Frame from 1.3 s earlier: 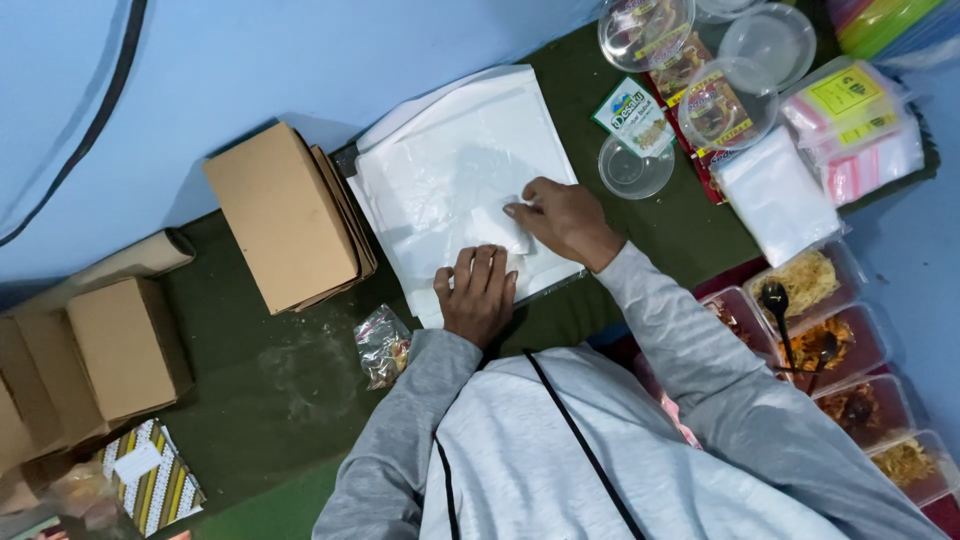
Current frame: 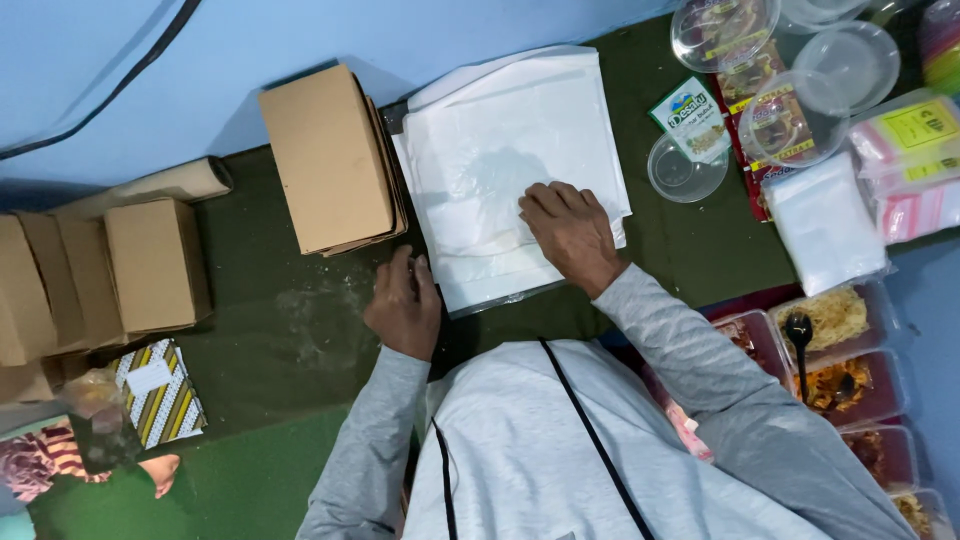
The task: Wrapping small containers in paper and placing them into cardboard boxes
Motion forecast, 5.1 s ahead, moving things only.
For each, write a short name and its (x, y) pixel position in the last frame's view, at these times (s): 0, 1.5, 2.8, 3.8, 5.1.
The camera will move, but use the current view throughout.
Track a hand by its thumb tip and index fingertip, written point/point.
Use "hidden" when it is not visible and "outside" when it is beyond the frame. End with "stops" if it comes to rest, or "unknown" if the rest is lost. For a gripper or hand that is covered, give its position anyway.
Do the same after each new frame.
small white paper-wrapped packet: (502, 222) (491, 215) (478, 224) (476, 218) (494, 211)
left hand: (416, 255)/(407, 246) (510, 258)/(493, 229) (443, 248)/(453, 233) (485, 242)/(430, 230) (473, 223)/(478, 228)
right hand: (520, 207)/(525, 204) (515, 220)/(495, 219) (515, 223)/(497, 222) (506, 227)/(495, 220) (517, 216)/(488, 201)

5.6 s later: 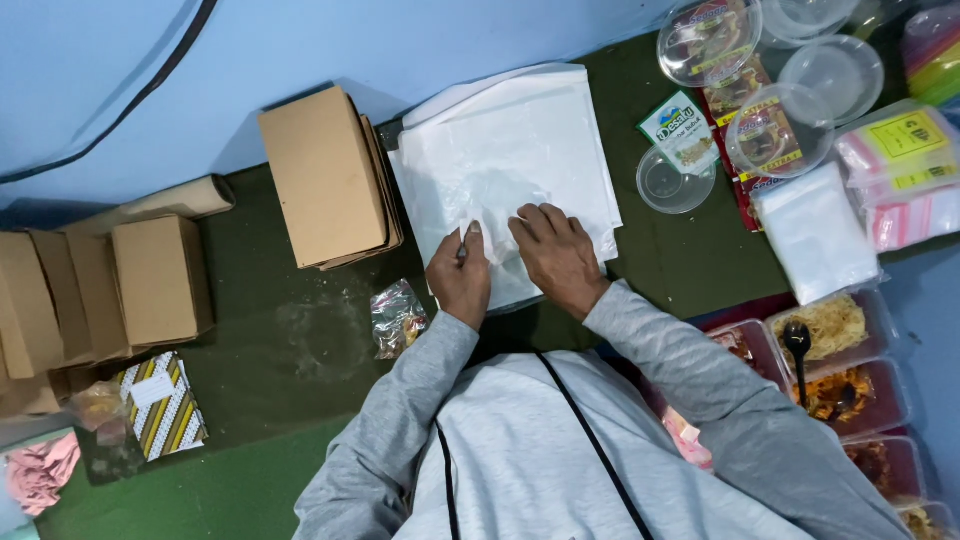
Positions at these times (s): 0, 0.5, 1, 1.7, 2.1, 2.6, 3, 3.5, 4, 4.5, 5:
small white paper-wrapped packet: (498, 234) (519, 217) (525, 219) (519, 225) (520, 226) (526, 220) (524, 217) (528, 215) (522, 216) (516, 217) (508, 220)
left hand: (474, 228)/(471, 227) (514, 221)/(509, 211) (524, 239)/(494, 205) (540, 275)/(537, 258) (493, 238)/(491, 224) (527, 228)/(508, 195) (527, 230)/(507, 191) (527, 234)/(511, 193) (524, 236)/(499, 195) (521, 238)/(488, 196) (521, 247)/(468, 202)
right hand: (518, 229)/(513, 223) (525, 233)/(519, 220) (536, 213)/(549, 189) (530, 200)/(531, 206) (535, 198)/(535, 203) (544, 195)/(536, 202) (537, 207)/(550, 204) (532, 210)/(554, 192) (519, 211)/(542, 200) (507, 221)/(541, 199) (513, 217)/(521, 202)

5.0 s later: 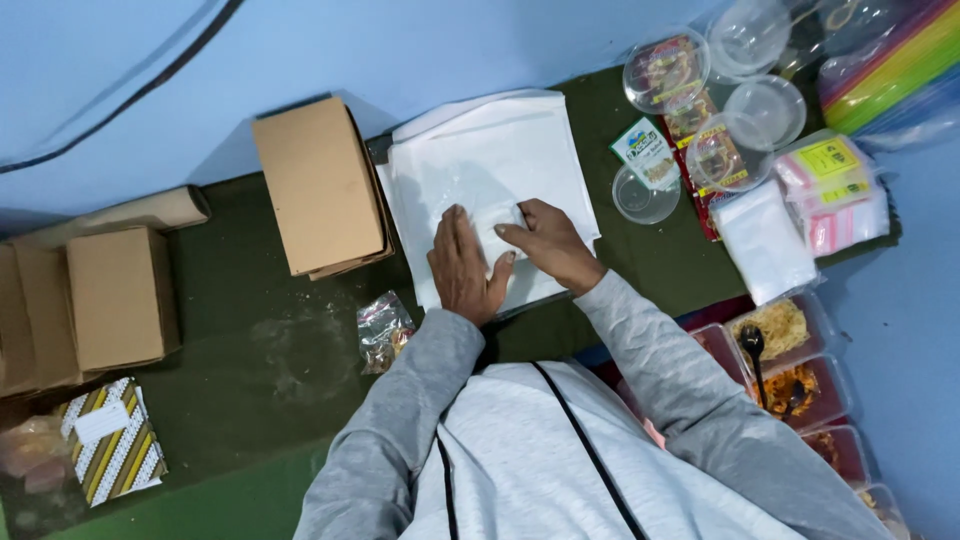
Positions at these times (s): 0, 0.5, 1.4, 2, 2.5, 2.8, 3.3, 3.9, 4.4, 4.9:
small white paper-wrapped packet: (497, 231) (542, 136) (542, 159) stops
left hand: (512, 255)/(462, 212) (505, 292)/(497, 264) (336, 362)/(331, 359) (340, 348)/(334, 350) (331, 348)/(332, 354) (331, 346)/(324, 346) (108, 373)/(101, 374) outside outside outside
right hand: (503, 227)/(508, 215) (538, 147)/(545, 121) (480, 297)/(479, 277) (475, 310)/(472, 293) (475, 310)/(470, 292) (476, 299)/(474, 289) (476, 302)/(470, 294) (483, 309)/(472, 298) (480, 309)/(471, 298) (486, 305)/(477, 293)

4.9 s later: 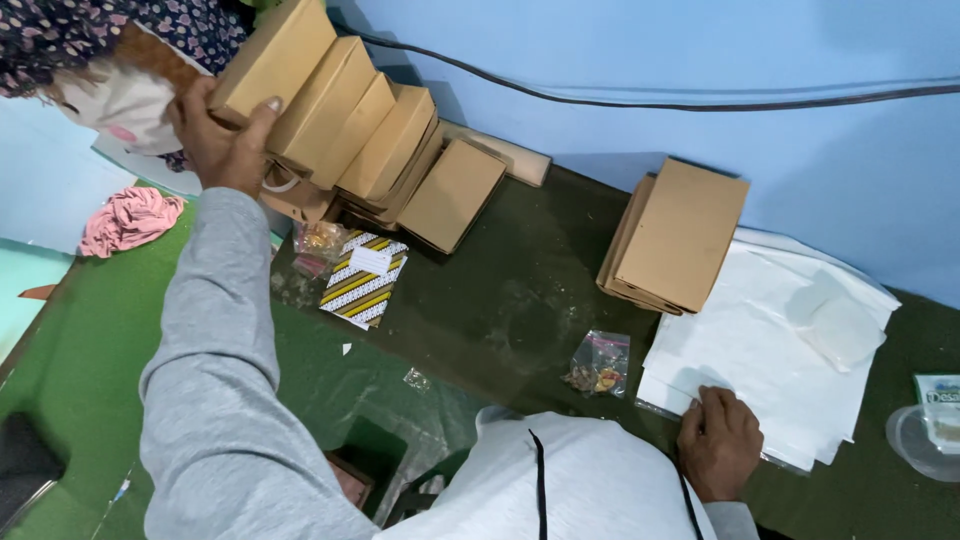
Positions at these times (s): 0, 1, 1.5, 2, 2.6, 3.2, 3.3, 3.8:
brown cardboard clamshell box: (271, 62) (599, 301) (767, 431) (763, 441) (727, 422) (721, 438) (714, 432) (718, 439)
left hand: (271, 104)/(219, 83) (554, 402)/(531, 328) (701, 480)/(718, 438) (734, 444)/(720, 387) (680, 403)/(681, 373) (695, 417)/(689, 385) (694, 432)/(684, 377) (696, 534)/(725, 437)
right hand: (701, 403)/(702, 388) (697, 400)/(708, 388) (784, 465)/(770, 427) (795, 455)/(778, 437) (800, 442)/(750, 425) (760, 451)/(745, 428) (755, 454)/(748, 429) (737, 468)/(747, 441)

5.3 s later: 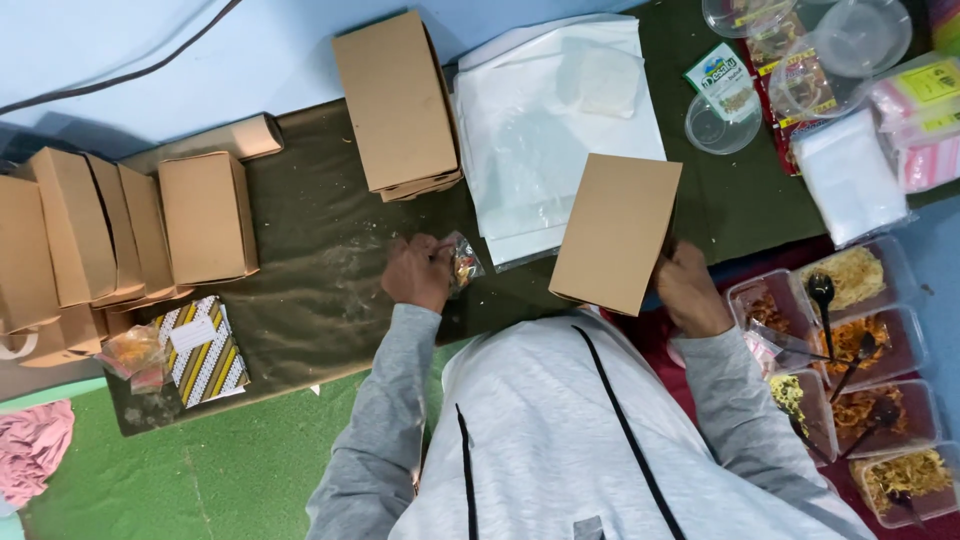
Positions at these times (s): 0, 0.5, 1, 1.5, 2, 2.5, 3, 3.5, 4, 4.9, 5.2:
brown cardboard clamshell box: (617, 233) (699, 201) (839, 225) (765, 233) (569, 227) (531, 231) (524, 253) (517, 258) (516, 261) (499, 246) (496, 240)
small clear zip bag of snacks: (459, 261) (451, 244) (656, 184) (675, 206) stops
left hand: (447, 249)/(430, 248) (454, 256)/(445, 253) (648, 200)/(629, 200) (634, 173)/(615, 146) (550, 290)/(495, 214) (538, 266)/(466, 217) (485, 273)/(439, 243) (468, 288)/(464, 272) (456, 295)/(462, 280) (448, 259)/(418, 254) (435, 258)/(427, 253)
right hand: (628, 232)/(622, 254) (713, 222)/(701, 233) (818, 261)/(824, 233) (769, 246)/(771, 224) (620, 231)/(626, 176) (579, 245)/(583, 176) (604, 241)/(604, 198) (588, 229)/(586, 212) (584, 229)/(581, 245) (572, 218)/(576, 204) (552, 218)/(574, 200)

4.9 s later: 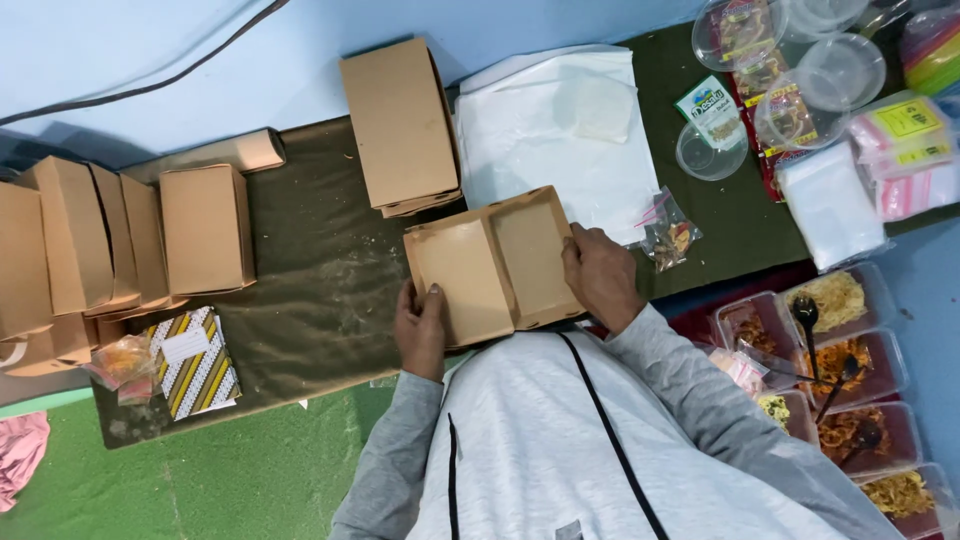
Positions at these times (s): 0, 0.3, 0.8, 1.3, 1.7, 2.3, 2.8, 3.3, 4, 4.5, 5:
small white paper-wrapped packet: (603, 111) (603, 111) (603, 111) (600, 120) (602, 138) (523, 219) (514, 226) (512, 212) stops
left hand: (446, 279)/(415, 273) (432, 277)/(424, 272) (433, 282)/(431, 275) stops
right hand: (566, 241)/(570, 228) (547, 242)/(568, 224) (617, 117)/(619, 84) (593, 135)/(610, 95) (601, 138)/(618, 110) (519, 219)/(541, 195) (516, 262)/(516, 215) (520, 236)/(508, 207) (642, 207)/(643, 196) (665, 214)/(676, 188) (655, 214)/(667, 192)

